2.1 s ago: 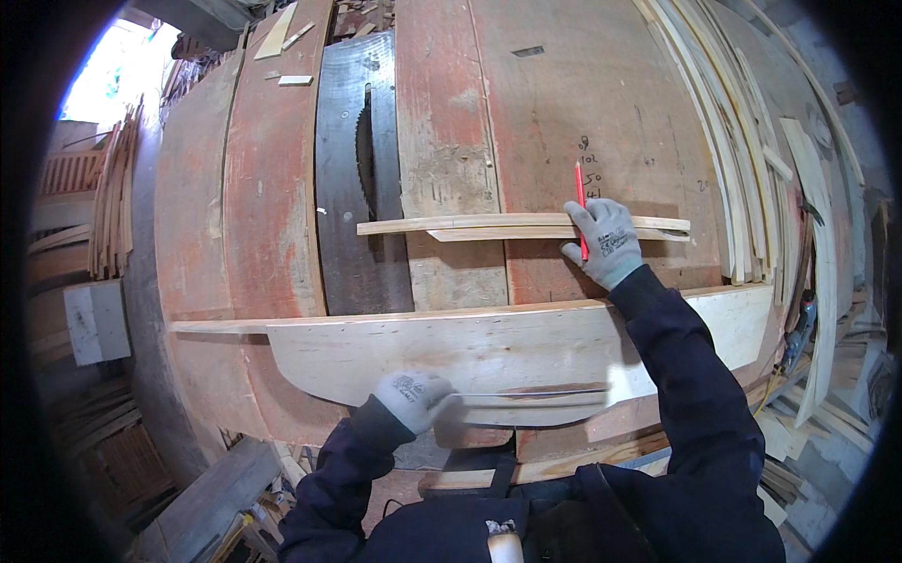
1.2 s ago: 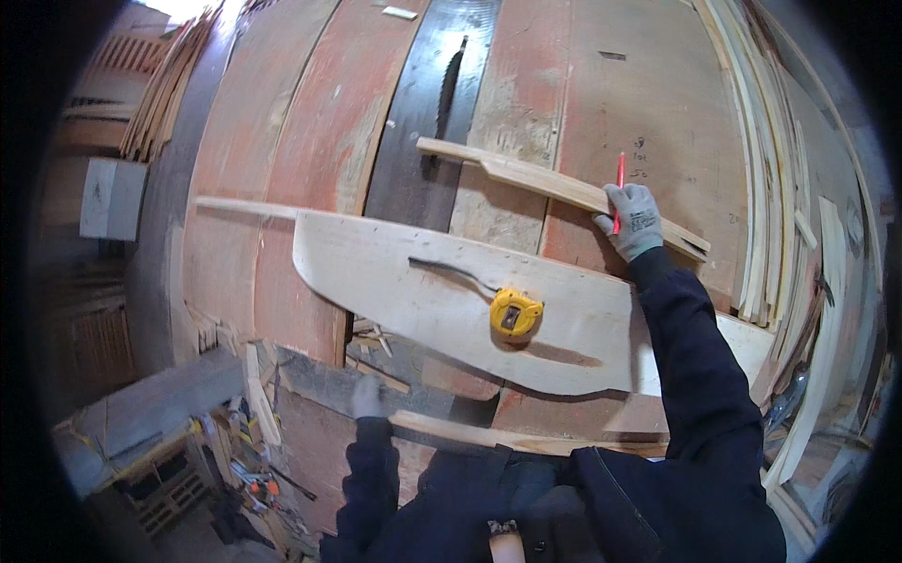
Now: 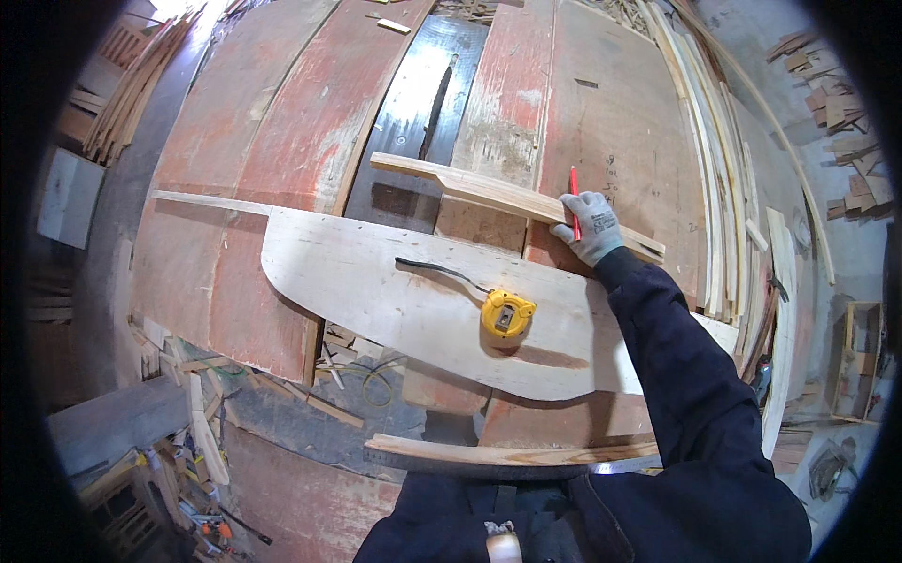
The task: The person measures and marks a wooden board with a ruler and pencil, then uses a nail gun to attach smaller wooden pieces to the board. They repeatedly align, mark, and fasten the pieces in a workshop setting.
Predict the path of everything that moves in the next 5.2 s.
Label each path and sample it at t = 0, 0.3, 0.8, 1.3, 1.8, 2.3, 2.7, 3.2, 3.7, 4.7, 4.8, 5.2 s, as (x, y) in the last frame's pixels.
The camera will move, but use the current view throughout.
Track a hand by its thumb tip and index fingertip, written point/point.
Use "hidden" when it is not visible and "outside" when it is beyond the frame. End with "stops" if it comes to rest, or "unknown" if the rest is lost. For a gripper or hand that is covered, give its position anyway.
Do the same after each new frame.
red pencil: (575, 203) (566, 203) (542, 179) (536, 172) (534, 166) (532, 163) (534, 155) (535, 148) (551, 150) (581, 154) stops
bundle of wooden strips: (521, 201) (511, 203) (496, 181) (498, 171) (497, 171) (499, 167) (500, 159) (521, 156) (536, 162) (536, 154) stops
left hand: (436, 381)/(452, 379) (445, 374)/(458, 372) (332, 412)/(341, 411) (505, 196)/(513, 157) (496, 178)/(509, 158) (495, 176)/(507, 155) (495, 169)/(508, 148) (495, 156)/(508, 141) (488, 156)/(505, 138) (499, 154)/(509, 130) (498, 153)/(509, 130) (554, 173)/(567, 143)
right hand: (556, 230)/(565, 200) (550, 230)/(556, 201) (524, 205)/(533, 185) (520, 195)/(529, 175) (521, 195)/(524, 167) (517, 188)/(527, 169) (517, 178)/(528, 162) (519, 167)/(529, 152) (531, 168)/(546, 155) (566, 155)/(575, 159) (566, 157)/(575, 163) (564, 155)/(569, 158)

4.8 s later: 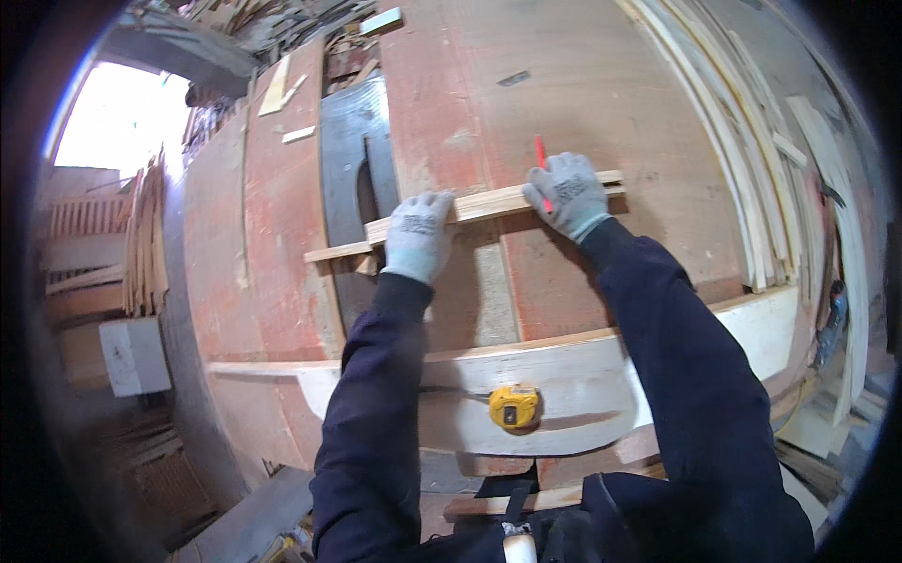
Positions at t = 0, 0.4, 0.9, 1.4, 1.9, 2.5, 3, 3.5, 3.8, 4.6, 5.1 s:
red pencil: (543, 175) (536, 172) (628, 160) (650, 219) (644, 194) (711, 240) (681, 234) (651, 222) (660, 225) (663, 223) (657, 230)
bundle of wooden strips: (493, 204) (496, 202) (506, 202) (502, 204) (505, 202) (503, 204) (534, 364) stops
left hand: (453, 227)/(450, 196) (520, 218)/(518, 177) (528, 211)/(524, 179) (528, 209)/(524, 178) (528, 209)/(524, 178) (527, 211)/(527, 179) (544, 376)/(557, 341) stops
right hand: (527, 187)/(544, 185) (525, 187)/(534, 184) (622, 158)/(615, 147) (646, 206)/(640, 202) (643, 196)/(637, 191) (704, 238)/(691, 233) (662, 217)/(649, 222) (627, 210)/(619, 213) (638, 208)/(629, 220) (646, 206)/(633, 205) (637, 213)/(627, 219)

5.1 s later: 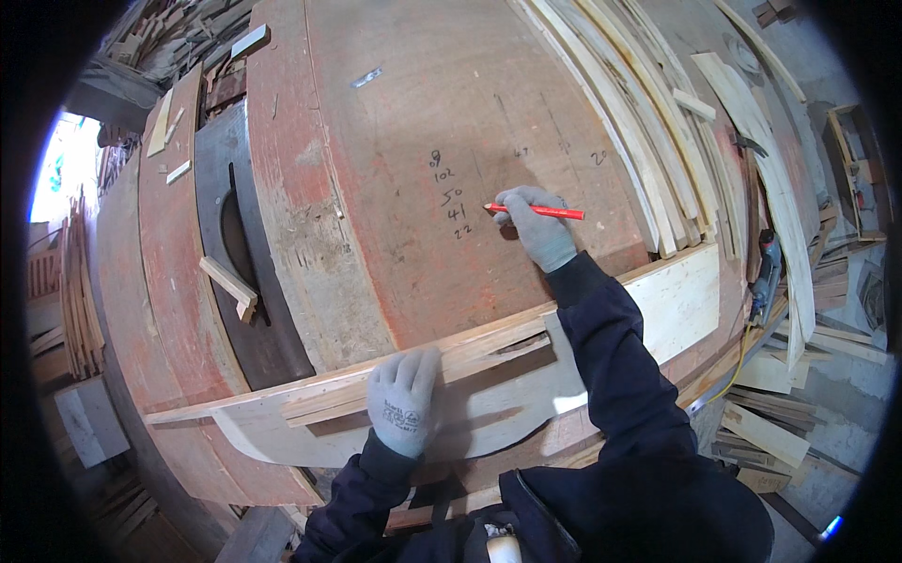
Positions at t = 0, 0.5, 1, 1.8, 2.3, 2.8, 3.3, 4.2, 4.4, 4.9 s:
red pencil: (534, 210) (539, 211) (544, 206) (542, 327) (551, 419) (688, 416) (730, 363) (747, 326) (709, 375) (721, 322)
bundle of wooden strips: (416, 370) (415, 371) (416, 370) (410, 368) (443, 400) (617, 316) (717, 269) (730, 213) stops
single wooden strip: hidden hidden hidden hidden hidden hidden hidden (698, 278) (637, 378) (601, 378)
left hand: (434, 389)/(434, 350) (434, 390)/(434, 350) (434, 391)/(434, 351) (435, 382)/(435, 343) (497, 432)/(508, 403) (665, 554)/(718, 492) unknown
right hand: (508, 196)/(498, 204) (512, 194)/(503, 204) (518, 190)/(509, 204) (504, 294)/(503, 267) (525, 421)/(530, 383) (658, 404)/(663, 382) (712, 346)/(708, 342) (724, 312)/(728, 296) (688, 369)/(688, 356) (714, 311)/(716, 293)

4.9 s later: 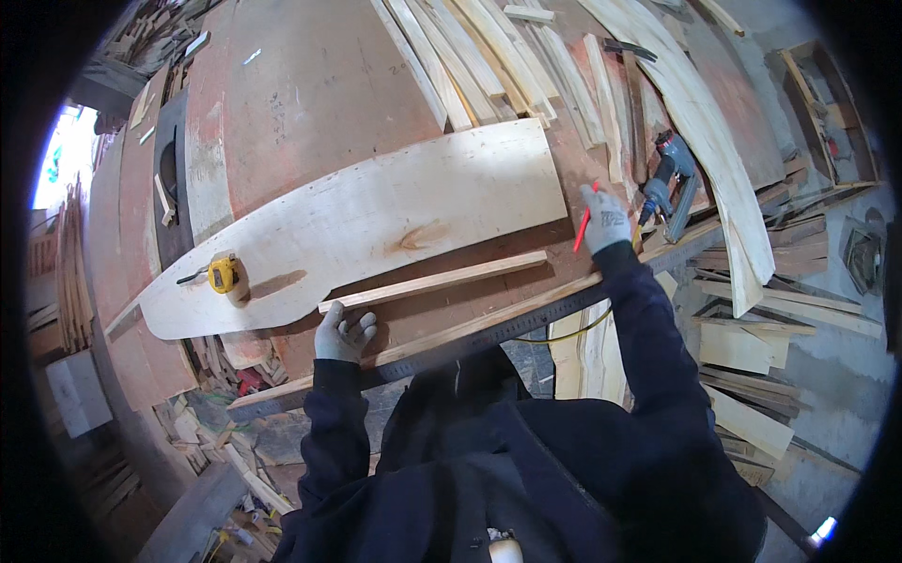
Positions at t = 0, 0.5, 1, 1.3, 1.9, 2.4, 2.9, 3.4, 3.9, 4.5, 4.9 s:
red pencil: (585, 218) (580, 189) stops
single wooden strip: (434, 280) (435, 278) (438, 261) (440, 258) (442, 258) (446, 253) stops
left hand: (335, 302)/(349, 306) (341, 303)/(360, 311) (296, 316)/(302, 330) (306, 306)/(325, 302) (307, 298)/(317, 300) (301, 296)/(312, 295) (303, 296)/(314, 294) (318, 299)/(324, 293) (326, 299)/(330, 291) stops
right hand: (583, 213)/(580, 191) (551, 252)/(549, 239) (581, 215)/(584, 199) (567, 212)/(569, 200) (559, 231)/(556, 221) (561, 224)/(555, 214) (565, 220)/(561, 208) (563, 224)/(559, 212) (577, 222)/(570, 209) (568, 223)/(565, 208) (569, 222)/(565, 208)

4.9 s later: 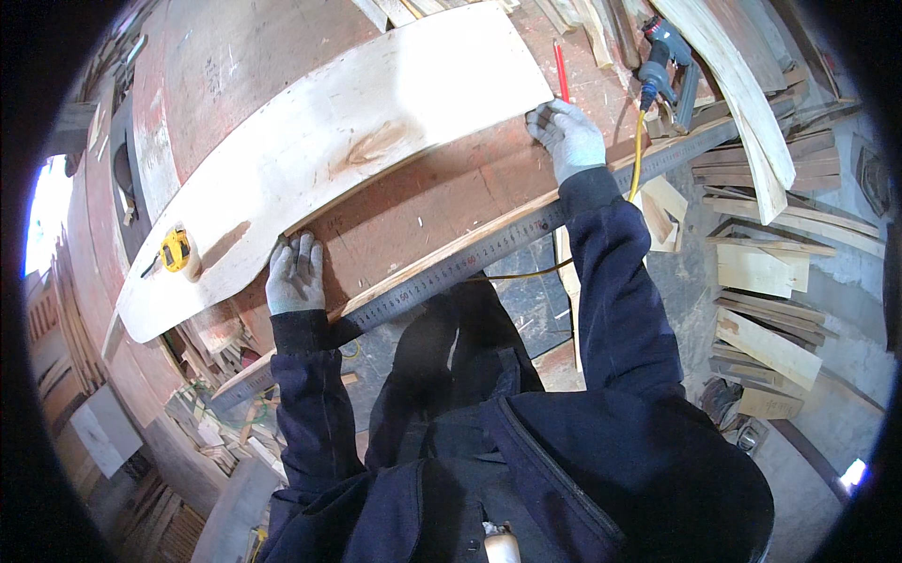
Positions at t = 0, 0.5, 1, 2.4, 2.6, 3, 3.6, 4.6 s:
left hand: (285, 251)/(284, 238) (283, 249)/(284, 236) (285, 250)/(283, 237) (278, 241)/(285, 232) (275, 241)/(283, 231) (275, 241)/(281, 231) (284, 228)/(292, 221) (279, 230)/(282, 221)

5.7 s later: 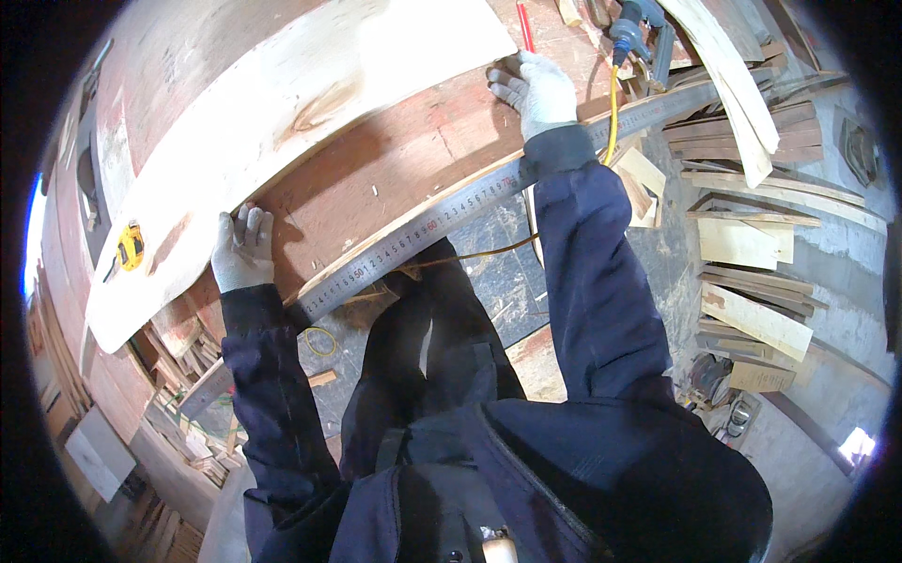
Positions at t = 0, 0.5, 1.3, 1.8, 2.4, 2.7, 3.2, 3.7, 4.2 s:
left hand: (222, 218)/(231, 213) (219, 218)/(229, 214) (212, 232)/(226, 230) (215, 234)/(225, 229) (226, 240)/(224, 229) (224, 242)/(223, 231) (225, 239)/(224, 231) stops
right hand: (528, 64)/(516, 51) (521, 59)/(516, 45) (527, 58)/(514, 53) (532, 58)/(516, 52) (536, 60)/(518, 54) (536, 61)/(520, 54) (528, 61)/(515, 54) (515, 65)/(509, 61) (510, 70)/(508, 61)

